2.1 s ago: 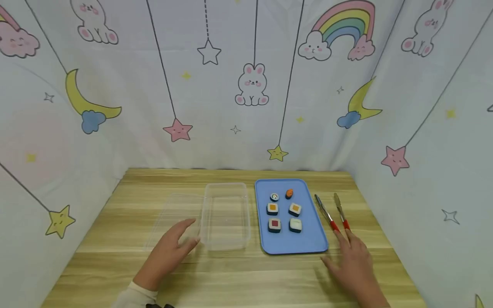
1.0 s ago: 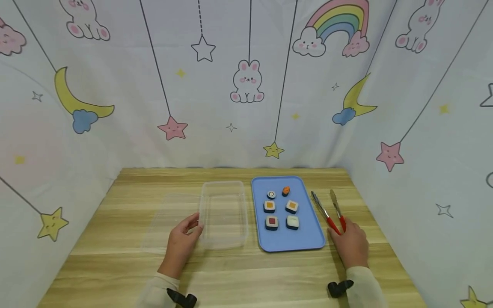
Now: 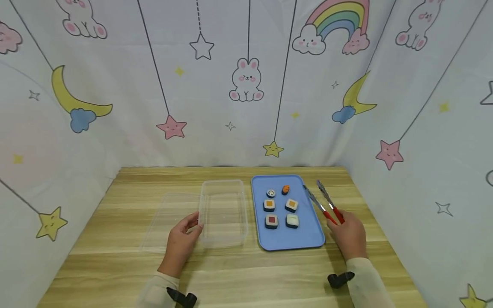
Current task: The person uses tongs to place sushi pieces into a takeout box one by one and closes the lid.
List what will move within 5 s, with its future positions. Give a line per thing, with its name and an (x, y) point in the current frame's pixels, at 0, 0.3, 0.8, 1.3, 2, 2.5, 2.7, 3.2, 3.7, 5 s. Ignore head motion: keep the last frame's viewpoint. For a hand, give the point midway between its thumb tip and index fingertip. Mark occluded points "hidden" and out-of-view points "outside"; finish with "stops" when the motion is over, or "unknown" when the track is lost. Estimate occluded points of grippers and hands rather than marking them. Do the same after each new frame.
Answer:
metal tongs with red handles: (330, 211) (314, 207) (303, 202) (304, 200) (244, 203) (237, 207) (236, 207) (281, 185) (293, 201) (271, 190)
orange-topped oval sushi: (286, 189) (286, 189) (286, 189) (286, 185) (221, 192) (215, 203) stops
small round sushi roll: (270, 193) (270, 193) (270, 193) (270, 193) (270, 193) (270, 193) (270, 193) (270, 193) (270, 193) (245, 176)
right hand: (327, 215) (313, 212) (303, 209) (304, 205) (249, 209) (239, 212) (238, 212) (278, 192) (293, 205) (273, 196)

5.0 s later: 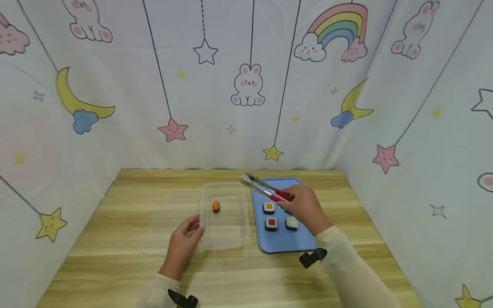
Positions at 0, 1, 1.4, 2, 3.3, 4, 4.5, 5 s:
metal tongs with red handles: (272, 192) (246, 203) (250, 200) (292, 208) (258, 206) (239, 219) (251, 213) (315, 210)
small round sushi roll: (246, 179) (226, 205) (226, 209) stops
square sushi with orange center: (268, 208) (268, 208) (268, 208) (268, 208) (228, 200) (215, 219) stops
right hand: (273, 198) (250, 209) (252, 205) (292, 212) (260, 211) (241, 223) (253, 216) (313, 213)

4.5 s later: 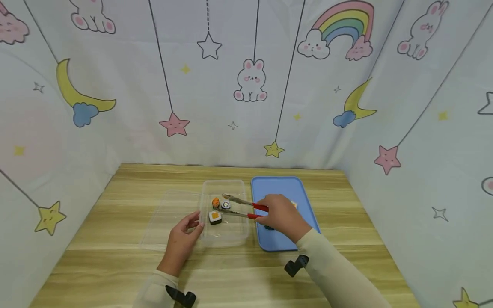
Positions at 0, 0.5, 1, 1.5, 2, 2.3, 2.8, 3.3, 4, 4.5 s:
metal tongs with red handles: (250, 210) (314, 209) (318, 219) (305, 206) (264, 208) (256, 207) (249, 205) (276, 192) (326, 237) (325, 234)
square sushi with orange center: (294, 205) (294, 205) (291, 206) (276, 191) (232, 202) (228, 206) (229, 209) stops
right hand: (253, 214) (313, 212) (317, 223) (306, 210) (264, 213) (258, 212) (253, 209) (277, 199) (325, 241) (324, 237)

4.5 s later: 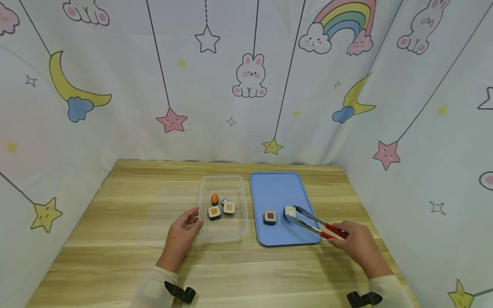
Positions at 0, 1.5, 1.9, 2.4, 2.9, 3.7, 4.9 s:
metal tongs with red handles: (324, 229) (245, 216) (261, 203) (299, 229) (300, 230) (263, 209) (255, 204)
square sushi with pale center: (290, 212) (215, 224) stops
square sushi with red center: (270, 217) (270, 217) (270, 217) (270, 217) (269, 216) (230, 209) (234, 221)
right hand: (323, 232) (249, 217) (264, 207) (299, 230) (300, 232) (264, 213) (259, 204)

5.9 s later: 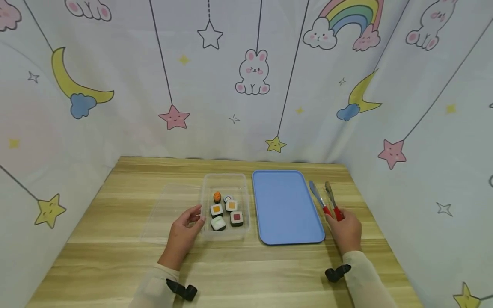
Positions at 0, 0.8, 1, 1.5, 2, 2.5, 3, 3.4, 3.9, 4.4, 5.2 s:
clear plastic lid: (171, 212) (171, 212) (171, 212) (175, 214) (175, 212) (175, 210) (161, 196) (185, 191) (215, 189) (224, 193) (226, 204)
left hand: (200, 210) (194, 207) (177, 203) (164, 204) (164, 205) (152, 205) (135, 195) (158, 178) (187, 179) (204, 193) (208, 204)
right hand: (325, 212) (305, 198) (249, 210) (171, 230) (176, 224) (175, 223) (176, 203) (206, 180) (239, 174) (239, 185) (242, 202)

